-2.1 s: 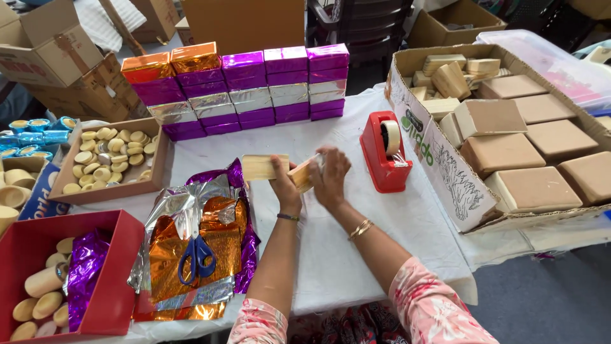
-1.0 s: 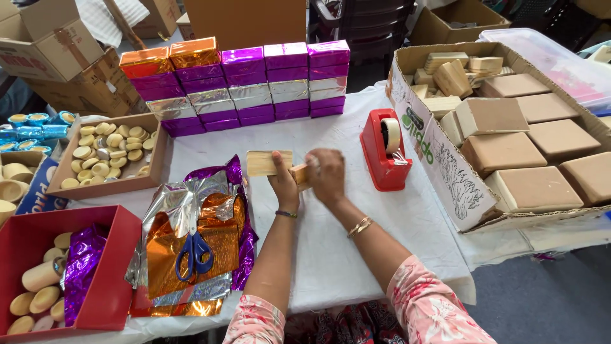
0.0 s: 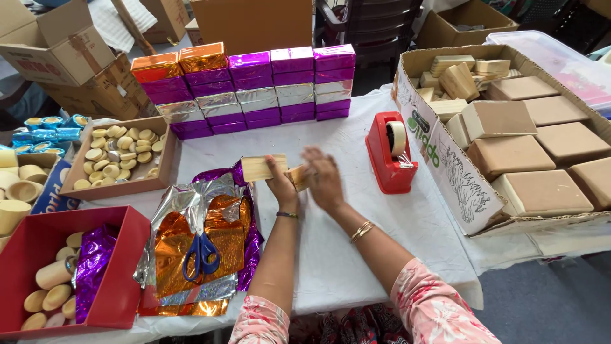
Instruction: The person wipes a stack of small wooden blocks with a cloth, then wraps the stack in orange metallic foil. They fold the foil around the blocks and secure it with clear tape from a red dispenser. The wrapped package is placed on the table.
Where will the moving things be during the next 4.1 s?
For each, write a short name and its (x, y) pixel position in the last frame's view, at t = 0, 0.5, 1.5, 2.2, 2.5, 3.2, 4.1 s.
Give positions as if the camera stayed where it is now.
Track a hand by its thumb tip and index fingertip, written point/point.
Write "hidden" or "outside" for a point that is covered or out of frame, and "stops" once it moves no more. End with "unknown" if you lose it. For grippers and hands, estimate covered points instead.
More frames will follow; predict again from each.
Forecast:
flat wooden lid block: (264, 167) (267, 160) (253, 138) (267, 132) (268, 128) (302, 143) hidden
wooden block with round holes: (298, 178) (304, 177) (282, 179) hidden hidden (308, 181) (306, 205)
small white cloth: (307, 171) (321, 168) (290, 175) (293, 169) (300, 174) (315, 162) hidden
left hand: (265, 162)/(273, 158) (282, 153)/(286, 157) (273, 154)/(272, 151) (271, 154)/(274, 149) (285, 153)/(277, 144) (305, 155)/(286, 147) (311, 180)/(301, 157)
right hand: (300, 169)/(296, 155) (321, 154)/(316, 154) (294, 174)/(291, 168) (294, 182)/(290, 175) (303, 169)/(296, 169) (316, 157)/(315, 158) (307, 174)/(307, 165)

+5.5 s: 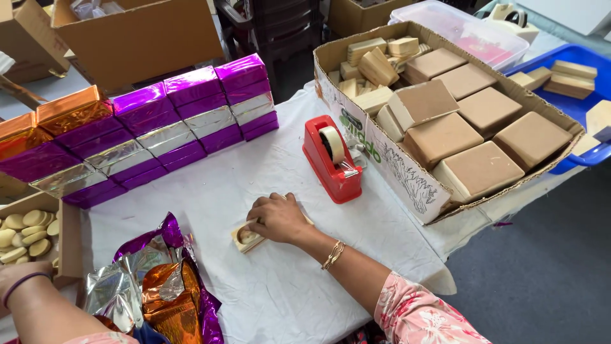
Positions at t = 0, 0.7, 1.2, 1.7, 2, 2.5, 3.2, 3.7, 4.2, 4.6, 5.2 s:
flat wooden lid block: (304, 218) (304, 218) (304, 218) (304, 218) (304, 218) (304, 218) (304, 218) (304, 218) (262, 228) (247, 224) (240, 244)
wooden block with round holes: (250, 236) (246, 243) (246, 243) (243, 234) (238, 244) (239, 240) (248, 234) (246, 235) (244, 235) (253, 234) (244, 256)
small round wooden cap: hidden hidden hidden hidden (86, 251) (223, 249) hidden hidden hidden hidden hidden
right hand: (247, 230)/(252, 222) (246, 235)/(249, 228) (246, 235)/(249, 227) (246, 226)/(246, 221) (247, 230)/(241, 211) (252, 224)/(243, 213) (252, 220)/(244, 214) (250, 216)/(245, 216) (256, 210)/(240, 209) (249, 204)/(238, 201) (223, 240)/(222, 228)

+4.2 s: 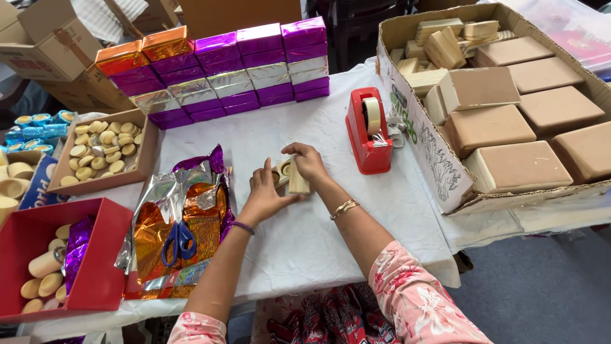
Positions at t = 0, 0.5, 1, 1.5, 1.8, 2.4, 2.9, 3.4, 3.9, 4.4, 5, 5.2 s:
flat wooden lid block: (299, 177) (285, 168) (274, 177) (288, 169) (288, 169) (296, 155) (302, 143) (334, 120) (299, 157) (296, 178) (298, 181) (285, 179)
wooden block with round holes: (282, 174) (289, 176) (277, 186) (291, 177) (291, 177) (297, 163) (302, 151) (328, 123) (299, 164) (298, 186) (296, 190) hidden
orange metallic foil sheet: (175, 232) (175, 232) (175, 232) (184, 236) (181, 209) (261, 196) (235, 138) (283, 187) (296, 193) (297, 198) (296, 189) (290, 175)
blue-handled scissors: (178, 232) (178, 232) (178, 232) (171, 221) (142, 227) (160, 251) stops
left hand: (303, 197)/(266, 159) (296, 190)/(266, 159) (199, 203)/(182, 196) (192, 222)/(169, 206) (158, 213)/(139, 206) (241, 174)/(220, 147) (234, 138)/(236, 131) (269, 170)/(272, 162) (295, 202)/(273, 155) (296, 201)/(290, 163) (284, 170)/(279, 152) (286, 195)/(289, 162)
right hand: (297, 157)/(284, 152) (291, 148)/(284, 144) (264, 166)/(265, 157) (208, 212)/(209, 201) (215, 176)/(212, 173) (275, 148)/(275, 125) (301, 164)/(311, 144) (326, 126)/(337, 116) (302, 176)/(308, 144) (308, 201)/(296, 165) (314, 228)/(299, 212) (299, 188)/(293, 184)

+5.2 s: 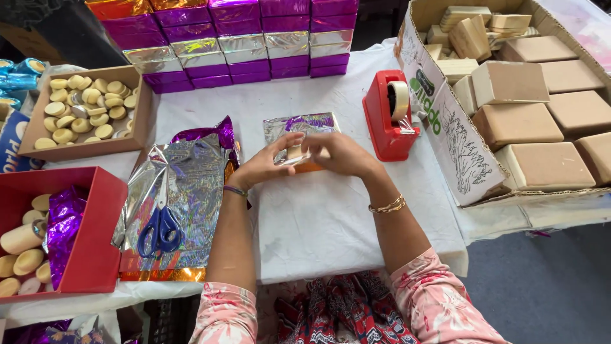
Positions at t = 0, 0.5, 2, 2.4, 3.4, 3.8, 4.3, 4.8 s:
left hand: (300, 170)/(302, 134) (289, 141)/(288, 143) (304, 155)/(297, 133) (309, 171)/(303, 147) (301, 155)/(292, 133) (309, 175)/(304, 149) stops
right hand: (313, 163)/(307, 158) (322, 155)/(319, 132) (321, 148)/(322, 126) (329, 136)/(331, 120) (317, 175)/(313, 147) (320, 174)/(314, 145) (417, 123)/(422, 125) (409, 126)/(409, 126)

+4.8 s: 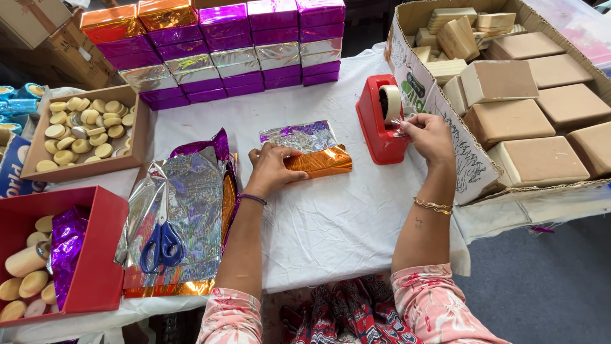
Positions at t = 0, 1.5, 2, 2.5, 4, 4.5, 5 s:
piece of clear tape: (399, 127) (406, 136) (319, 139) hidden hidden hidden hidden
left hand: (306, 179)/(298, 154) (304, 180)/(296, 156) (307, 186)/(304, 160) stops
right hand: (402, 125)/(403, 126) (407, 157)/(412, 138) (323, 149)/(317, 138) (321, 153)/(318, 149) (315, 159)/(310, 134) (332, 159)/(315, 162) (320, 164)/(317, 155)

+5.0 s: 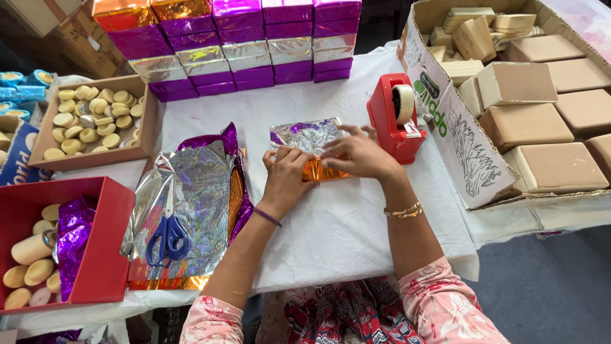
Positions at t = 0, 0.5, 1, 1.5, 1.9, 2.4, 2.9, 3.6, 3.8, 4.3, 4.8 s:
orange metallic foil sheet: (313, 153) (317, 152) (314, 153) (308, 153) (316, 151) (312, 149) (302, 141) (312, 134) (312, 136) (301, 135) (302, 128)
left hand: (317, 185)/(314, 158) (319, 187)/(314, 159) (316, 181)/(310, 154) (299, 129)/(286, 118) (315, 181)/(312, 150) (309, 158)/(307, 146) (301, 137)/(291, 113) (303, 124)/(300, 122) (302, 121)/(300, 122) (301, 124)/(300, 127) (306, 131)/(304, 108)
right hand: (326, 162)/(323, 153) (342, 145)/(344, 127) (332, 180)/(321, 152) (331, 171)/(322, 150) (329, 172)/(320, 151) (329, 171)/(321, 149) (322, 150)/(318, 131) (319, 128)/(317, 123) (318, 128)/(319, 129) (318, 149)/(313, 123) (318, 134)/(311, 120)

